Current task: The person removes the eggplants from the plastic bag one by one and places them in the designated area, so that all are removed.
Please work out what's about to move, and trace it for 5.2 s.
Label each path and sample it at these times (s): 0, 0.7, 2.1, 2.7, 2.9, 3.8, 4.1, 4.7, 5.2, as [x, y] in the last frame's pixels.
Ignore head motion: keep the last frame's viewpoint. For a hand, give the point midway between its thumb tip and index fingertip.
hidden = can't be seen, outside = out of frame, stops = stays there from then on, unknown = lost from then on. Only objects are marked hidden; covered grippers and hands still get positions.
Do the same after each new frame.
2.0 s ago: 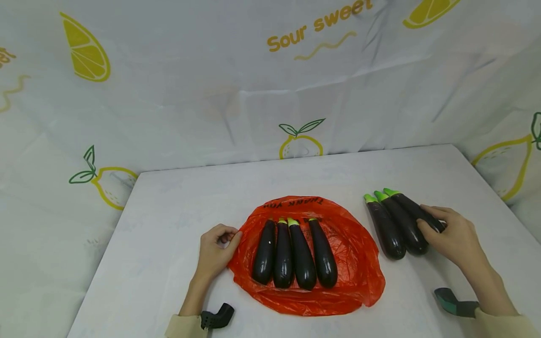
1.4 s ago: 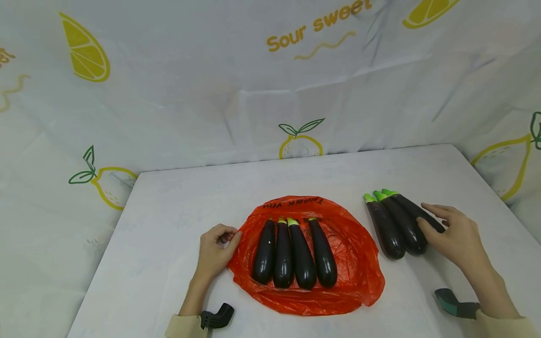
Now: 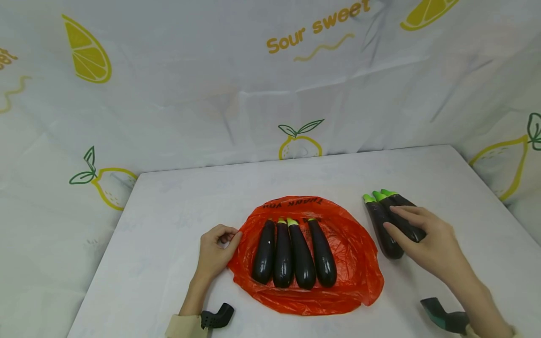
right hand: [397, 221] [378, 227] [345, 239] [328, 248] [327, 248] [325, 250] stops

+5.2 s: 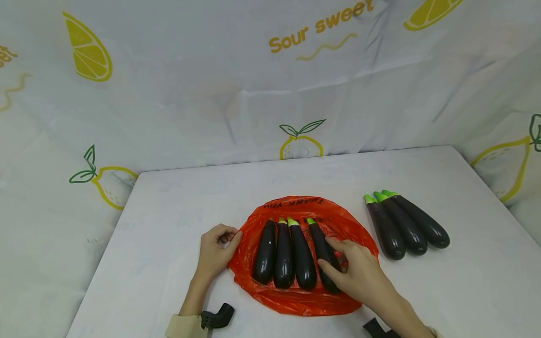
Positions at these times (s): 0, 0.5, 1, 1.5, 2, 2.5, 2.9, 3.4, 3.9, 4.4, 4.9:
dark purple eggplant with green stem: [325, 254] [326, 257] [327, 256] [334, 246] [349, 235] [368, 224] [379, 218] [397, 210] [411, 204] [424, 201] [433, 199]
right hand: [328, 253] [329, 256] [330, 256] [339, 248] [355, 238] [378, 230] [391, 224] [409, 217] [425, 210] [440, 205] [452, 202]

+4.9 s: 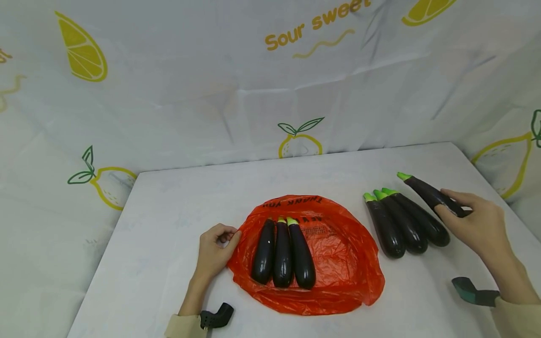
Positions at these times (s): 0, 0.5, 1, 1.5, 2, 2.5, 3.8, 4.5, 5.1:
dark purple eggplant with green stem: [433, 197] [431, 199] [428, 202] [429, 206] [430, 206] [430, 206] [433, 210] stops
right hand: [452, 200] [449, 202] [448, 205] [447, 208] [447, 208] [445, 209] [448, 207] [423, 206] [393, 218]

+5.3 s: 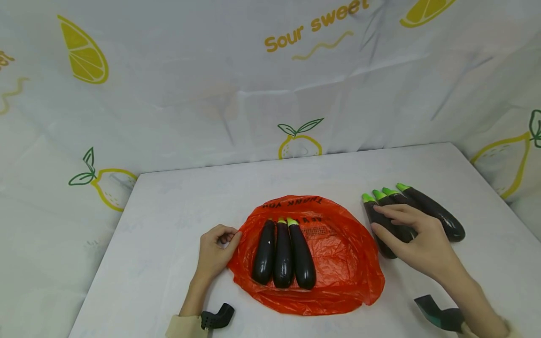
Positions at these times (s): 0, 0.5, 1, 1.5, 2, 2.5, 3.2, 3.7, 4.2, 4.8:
dark purple eggplant with green stem: [302, 253] [302, 253] [302, 253] [302, 253] [302, 253] [302, 253] [308, 251] [310, 251] [318, 249] [323, 241]
right hand: [381, 222] [358, 228] [333, 238] [315, 248] [307, 251] [306, 252] [313, 252] [315, 253] [321, 250] [328, 245]

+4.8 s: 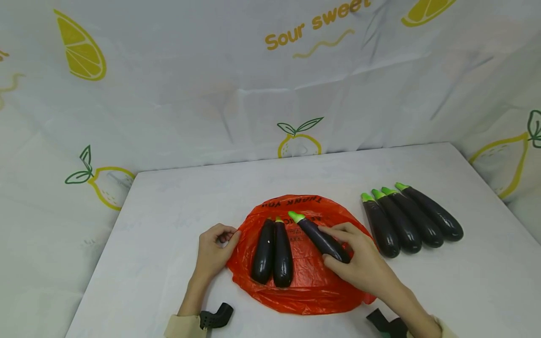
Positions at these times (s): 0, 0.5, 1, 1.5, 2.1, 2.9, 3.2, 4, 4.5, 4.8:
dark purple eggplant with green stem: [322, 240] [332, 234] [346, 226] [362, 215] [386, 203] [426, 191] [437, 186] [449, 194] [446, 201] [445, 201]
right hand: [328, 244] [338, 239] [352, 230] [370, 220] [396, 208] [437, 195] [449, 191] [463, 197] [459, 204] [458, 205]

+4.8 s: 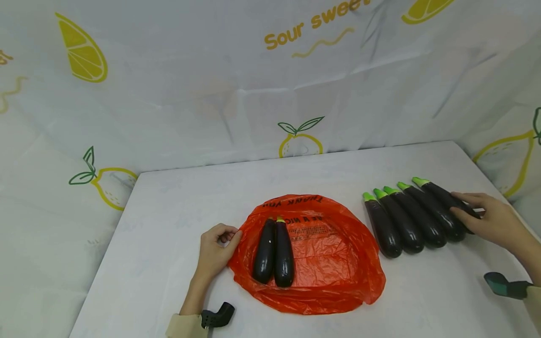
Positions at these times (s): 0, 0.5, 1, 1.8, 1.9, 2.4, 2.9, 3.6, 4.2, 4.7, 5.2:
right hand: [461, 204] [463, 205] [463, 204] [456, 201] [453, 201] [428, 203] [389, 212] [345, 230] [317, 237] [300, 245] [291, 249]

